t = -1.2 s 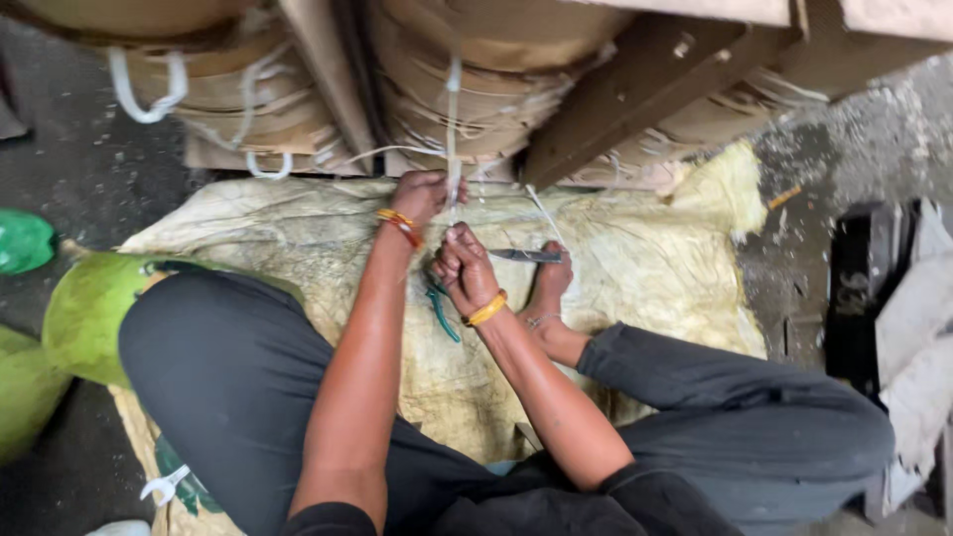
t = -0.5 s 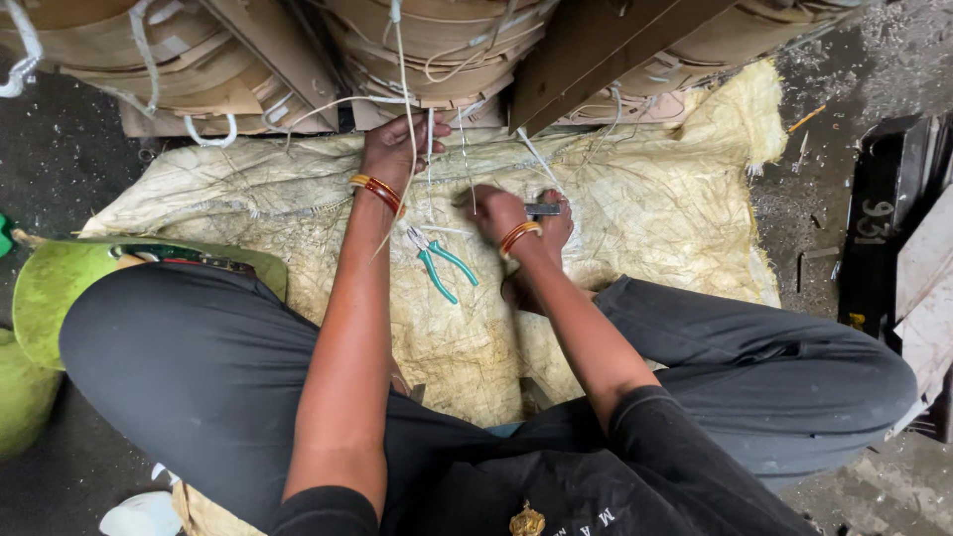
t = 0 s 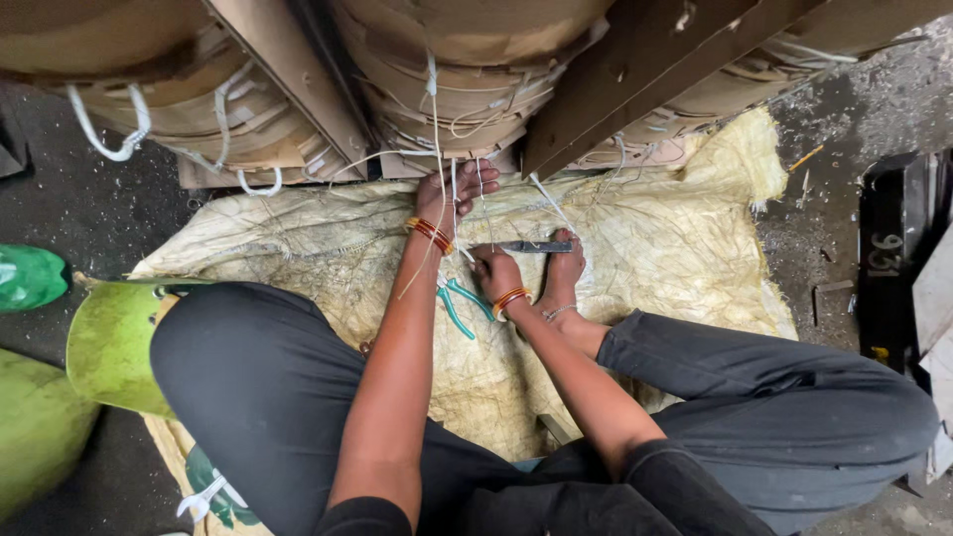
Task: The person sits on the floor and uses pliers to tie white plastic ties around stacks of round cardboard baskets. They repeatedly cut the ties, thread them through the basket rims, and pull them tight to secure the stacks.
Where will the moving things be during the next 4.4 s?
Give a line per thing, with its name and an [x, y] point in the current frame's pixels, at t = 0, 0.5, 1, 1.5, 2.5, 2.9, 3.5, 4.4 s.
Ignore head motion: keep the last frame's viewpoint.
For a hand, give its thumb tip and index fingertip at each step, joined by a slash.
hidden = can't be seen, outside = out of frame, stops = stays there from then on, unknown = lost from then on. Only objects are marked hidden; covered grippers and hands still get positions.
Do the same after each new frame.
short white sleeve tube: [466, 255] [496, 278] [488, 302] [485, 305] [483, 305] [476, 299] [480, 296] [482, 244]
thin twisted wire lead: [481, 191] [477, 222] [475, 236] [476, 238] [477, 238] [476, 236] [476, 236] [473, 197]
left hand: [476, 148]/[492, 150] [476, 158]/[485, 167] stops
right hand: [459, 252]/[457, 229] [484, 252]/[481, 242] [473, 281]/[465, 258] [468, 281]/[461, 256] [468, 256]/[460, 246] [464, 255]/[459, 244] [468, 251]/[462, 241] [465, 190]/[460, 183]

